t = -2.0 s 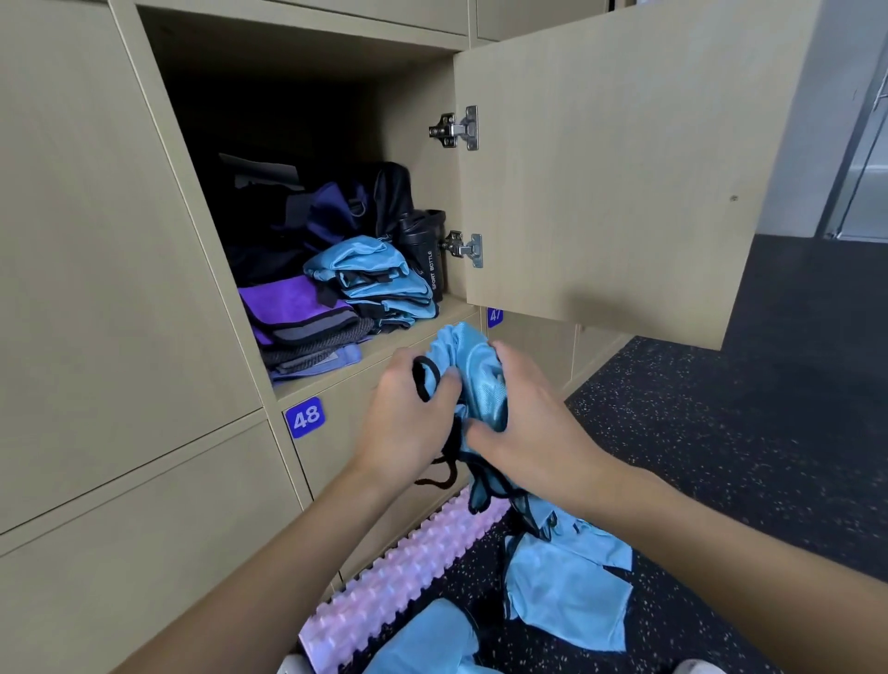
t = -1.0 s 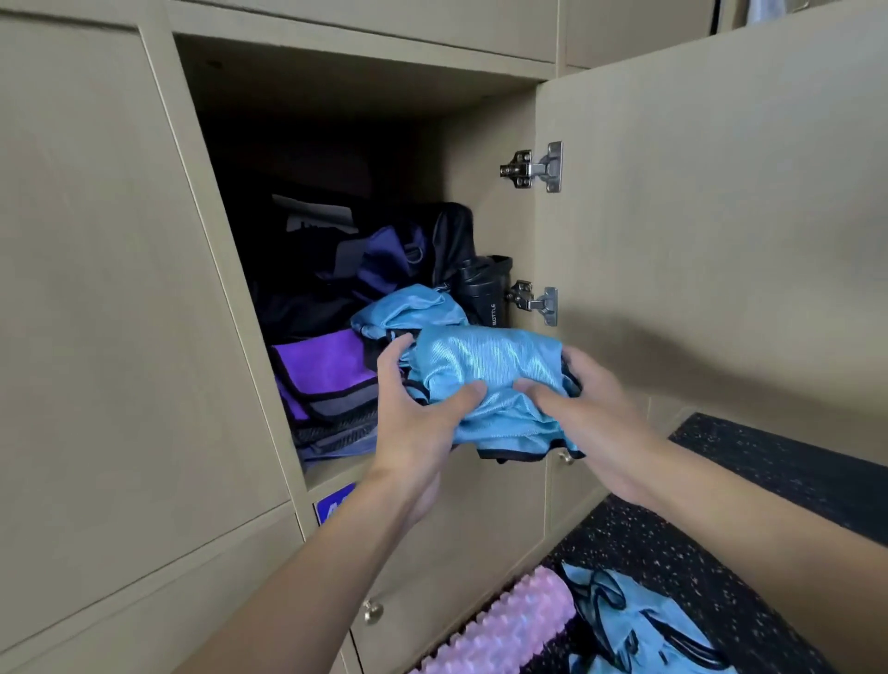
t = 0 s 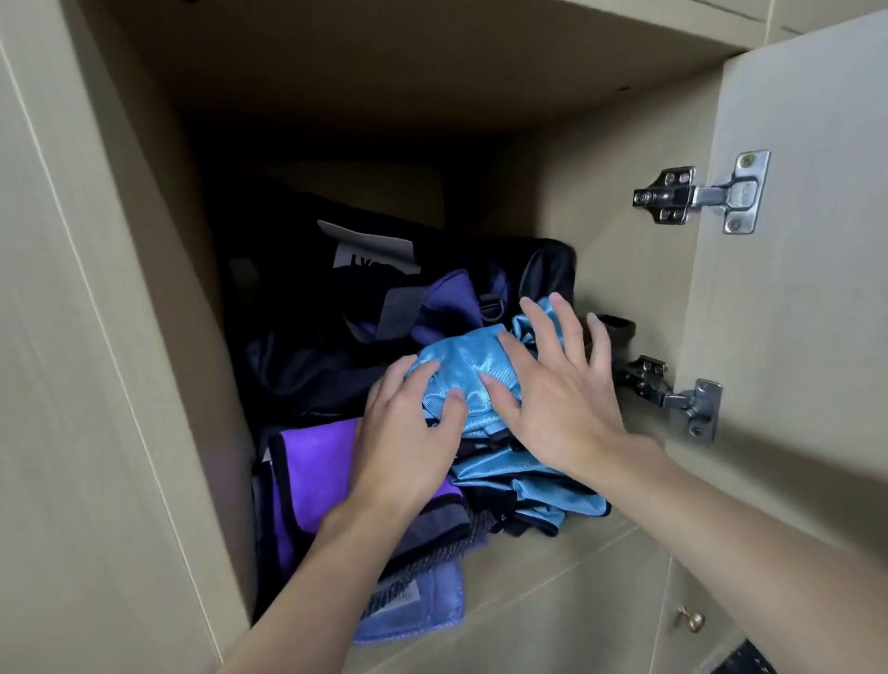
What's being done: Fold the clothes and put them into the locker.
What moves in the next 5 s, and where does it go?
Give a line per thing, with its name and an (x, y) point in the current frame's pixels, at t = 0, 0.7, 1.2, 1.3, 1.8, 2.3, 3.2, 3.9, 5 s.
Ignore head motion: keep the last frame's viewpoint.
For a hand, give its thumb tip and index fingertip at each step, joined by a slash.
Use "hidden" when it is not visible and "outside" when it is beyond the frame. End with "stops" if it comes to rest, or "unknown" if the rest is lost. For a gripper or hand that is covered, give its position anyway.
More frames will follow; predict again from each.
left hand: (455, 389)/(437, 357) (455, 398)/(429, 362) (467, 401)/(434, 353) (486, 428)/(450, 378) outside outside outside unknown
right hand: (488, 376)/(510, 342) (483, 394)/(484, 352) (513, 401)/(522, 337) (531, 429)/(543, 363) outside outside outside outside outside

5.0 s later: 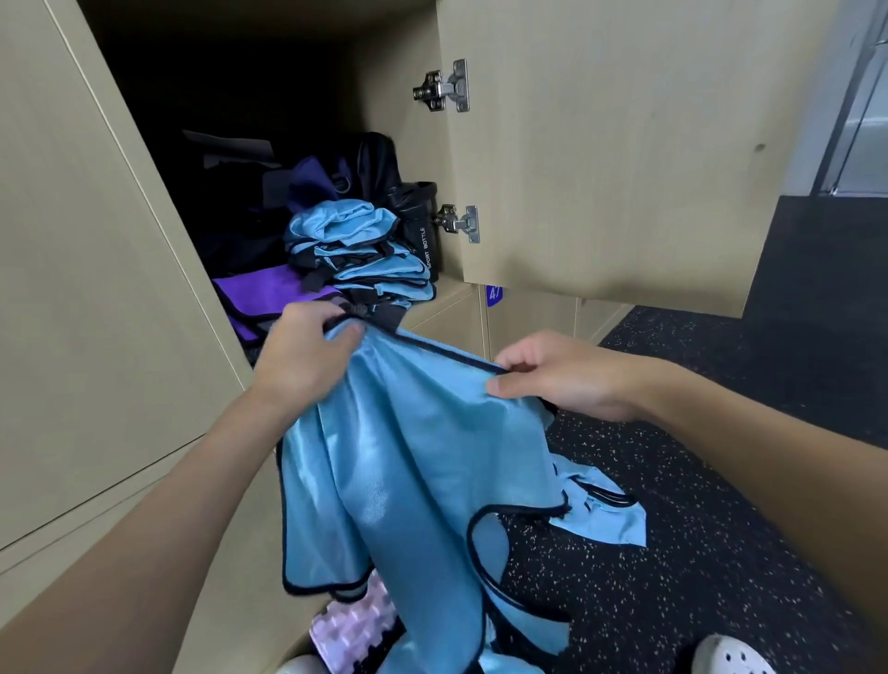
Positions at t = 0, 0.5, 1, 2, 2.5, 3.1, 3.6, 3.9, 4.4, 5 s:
light blue sports bib with black trim: (416, 472) (497, 510) (477, 487) (465, 486) (463, 485) (479, 512) (503, 504) (460, 489) (489, 510) (468, 512)
left hand: (357, 326)/(352, 339) (442, 370)/(451, 388) (453, 364)/(461, 385) (429, 281)/(416, 309) (356, 264)/(357, 277) (458, 375)/(445, 384) (473, 377)/(463, 376) (393, 341)/(386, 356) (472, 385)/(465, 399) (466, 372)/(465, 381)
right hand: (485, 389)/(493, 405) (466, 377)/(481, 391) (479, 359)/(487, 357) (455, 375)/(456, 375) (453, 406)/(471, 401) (459, 391)/(472, 401) (471, 392)/(482, 391) (482, 362)/(481, 377) (475, 387)/(476, 395) (491, 380)/(485, 379)

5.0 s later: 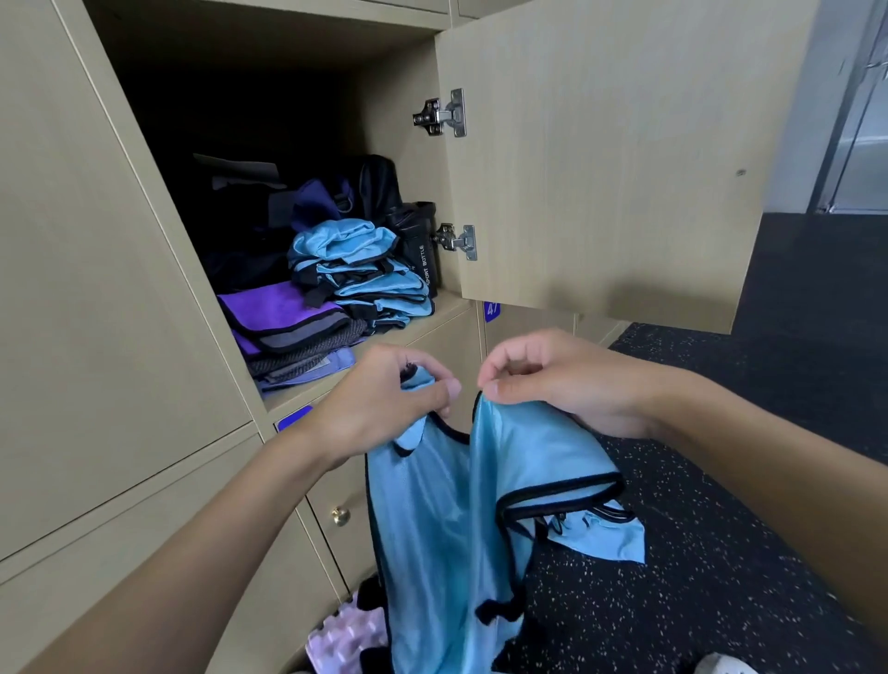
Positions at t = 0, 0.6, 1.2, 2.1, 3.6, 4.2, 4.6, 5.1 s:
light blue sports bib with black trim: (458, 521) (441, 512) (457, 500) (511, 483) (524, 465) (480, 474) (482, 454) (482, 479)
left hand: (459, 386)/(458, 395) (440, 367)/(449, 387) (418, 314)/(427, 326) (495, 366)/(455, 380) (446, 344)/(395, 263) (439, 351)/(430, 340) (445, 357)/(413, 306) (424, 350)/(389, 317)
right hand: (483, 394)/(476, 393) (505, 364)/(465, 367) (440, 381)/(449, 391) (485, 324)/(511, 352) (489, 318)/(530, 254) (496, 396)/(483, 301) (500, 370)/(497, 301) (506, 342)/(553, 266)

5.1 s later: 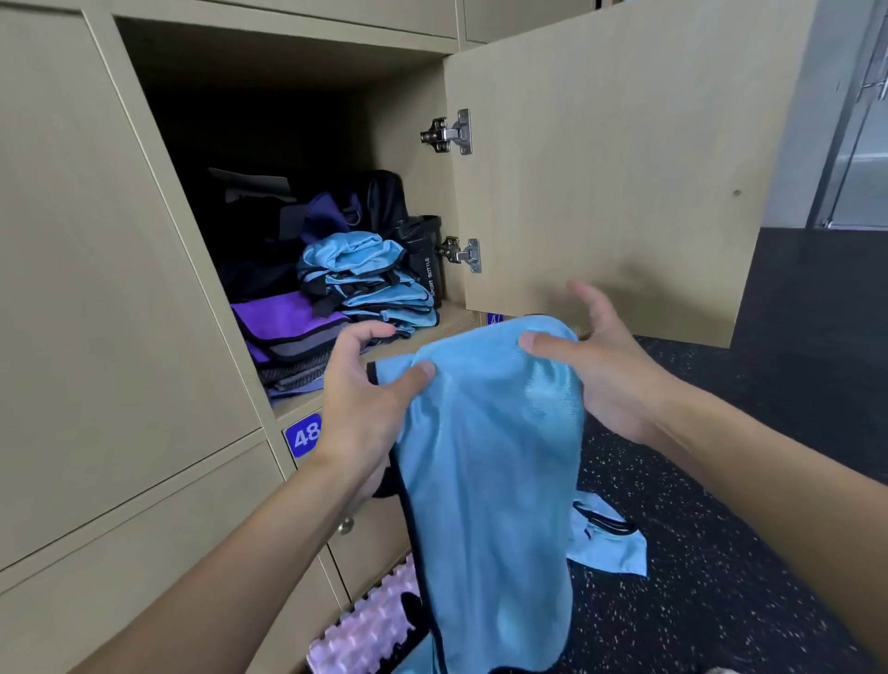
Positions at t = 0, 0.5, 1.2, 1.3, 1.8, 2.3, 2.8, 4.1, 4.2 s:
light blue sports bib with black trim: (488, 486) (495, 476) (522, 483) (508, 475) (503, 503) (491, 481) (533, 504) (512, 463) (501, 464)
left hand: (433, 360)/(400, 328) (455, 421)/(420, 358) (450, 424)/(419, 345) (422, 388)/(397, 348) (461, 459)/(459, 397) (403, 395)/(415, 418) (477, 429)/(470, 375) (429, 374)/(399, 332) (417, 368)/(413, 350)
right hand: (512, 353)/(557, 280) (513, 368)/(508, 345) (540, 356)/(539, 348) (543, 354)/(546, 349) (530, 420)/(518, 362) (540, 386)/(562, 396) (537, 321)/(550, 320) (530, 341)/(550, 288) (520, 381)/(516, 345)

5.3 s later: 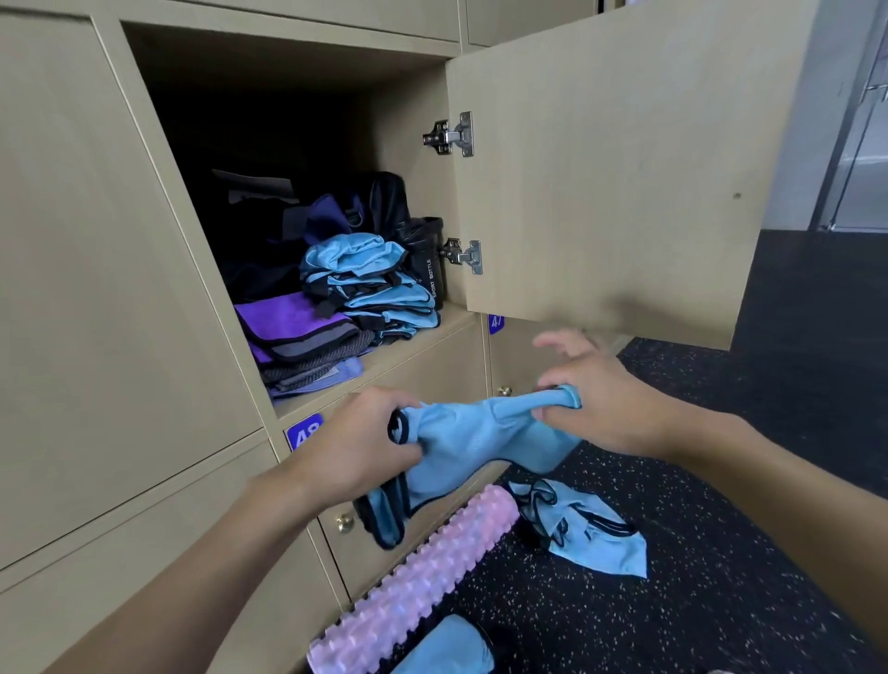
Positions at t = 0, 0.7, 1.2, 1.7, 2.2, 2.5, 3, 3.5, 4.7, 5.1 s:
light blue sports bib with black trim: (465, 445) (471, 420) (447, 360) (392, 298) (343, 218) (346, 227) (347, 238) (350, 257) (349, 242) (349, 242)
left hand: (412, 449)/(422, 437) (450, 349)/(477, 367) (433, 336)/(407, 302) (380, 283)/(360, 265) (334, 209)/(308, 197) (324, 224)/(313, 184) (336, 231)/(322, 226) (341, 257)/(337, 244) (443, 398)/(444, 395) (460, 613)/(457, 596)
right hand: (536, 408)/(543, 415) (465, 403)/(464, 359) (441, 442)/(446, 333) (426, 334)/(413, 276) (371, 243)/(356, 202) (353, 256)/(348, 214) (348, 242)/(337, 221) (351, 272)/(344, 247) (473, 427)/(476, 413) (487, 611)/(496, 602)

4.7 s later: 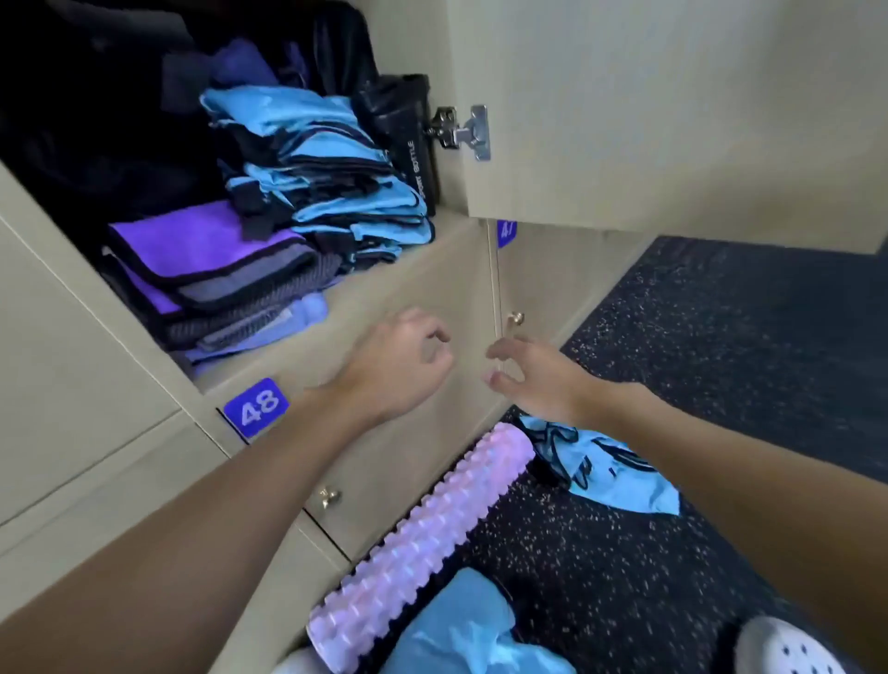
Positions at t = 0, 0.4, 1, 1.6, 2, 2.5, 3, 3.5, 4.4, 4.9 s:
light blue sports bib with black trim: (465, 632) (465, 632) (482, 659) (482, 454) (420, 370) (547, 560) (434, 482) (403, 439) (458, 436) (408, 444)
left hand: (445, 345)/(446, 339) (478, 584)/(472, 561) (466, 601)/(465, 584) (451, 398)/(455, 388) (396, 301)/(403, 276) (509, 333)/(500, 266) (432, 238)/(446, 233) (426, 218)/(447, 215) (419, 241)/(427, 209) (441, 264)/(432, 192)
right hand: (487, 377)/(489, 356) (509, 579)/(517, 563) (527, 635)/(518, 626) (520, 411)/(535, 412) (491, 277)/(515, 297) (490, 254)/(492, 271) (478, 189)/(463, 214) (450, 224)/(460, 201) (480, 180)/(497, 180) (492, 161)/(485, 188)

